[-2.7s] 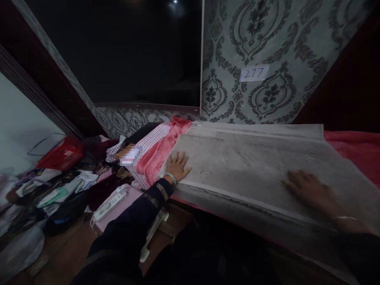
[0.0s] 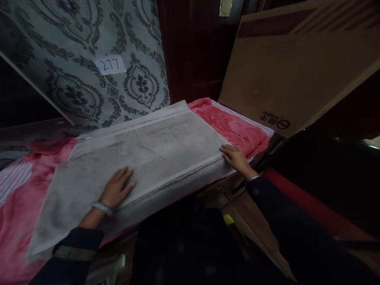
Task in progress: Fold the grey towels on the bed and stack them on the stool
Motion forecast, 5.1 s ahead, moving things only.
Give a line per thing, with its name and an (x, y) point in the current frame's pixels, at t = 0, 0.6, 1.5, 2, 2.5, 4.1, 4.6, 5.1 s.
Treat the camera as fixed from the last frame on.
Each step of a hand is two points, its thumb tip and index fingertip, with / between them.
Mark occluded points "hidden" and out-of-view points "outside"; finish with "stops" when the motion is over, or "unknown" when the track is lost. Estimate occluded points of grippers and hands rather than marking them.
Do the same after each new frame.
right hand: (223, 154)/(218, 149) (229, 155)/(223, 154) (203, 133)/(203, 127) (180, 135)/(179, 130) (181, 137)/(180, 132) (160, 147)/(158, 141) (183, 154)/(182, 147) unknown

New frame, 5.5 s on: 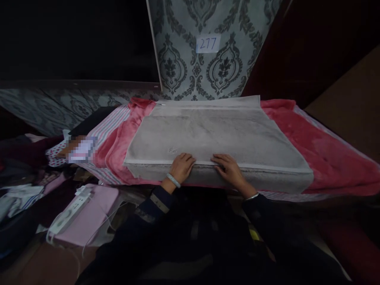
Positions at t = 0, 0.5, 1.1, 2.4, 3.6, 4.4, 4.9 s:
left hand: (194, 165)/(197, 162) (190, 165)/(193, 165) (193, 126)/(194, 116) (199, 121)/(200, 114) (169, 125)/(170, 119) (159, 126)/(157, 121) unknown
right hand: (214, 166)/(208, 160) (217, 164)/(211, 164) (203, 131)/(202, 121) (217, 121)/(215, 115) (240, 128)/(240, 121) (256, 130)/(254, 125) (241, 137)/(240, 134)

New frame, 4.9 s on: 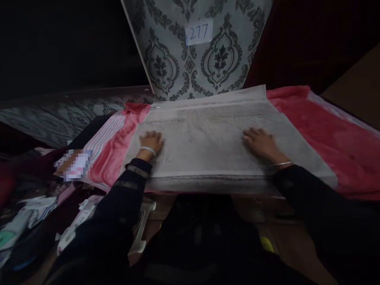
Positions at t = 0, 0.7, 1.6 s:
right hand: (245, 136)/(245, 133) (238, 172)/(232, 162) (288, 170)/(280, 156)

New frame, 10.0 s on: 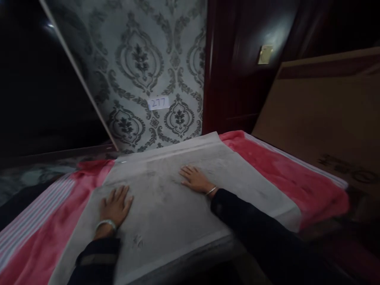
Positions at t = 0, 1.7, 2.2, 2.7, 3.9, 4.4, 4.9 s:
grey towel: (175, 202) (175, 202) (175, 202) (175, 202) (188, 207) (190, 208) (192, 206)
left hand: (130, 197)/(128, 187) (105, 209)/(104, 199) outside outside outside outside outside

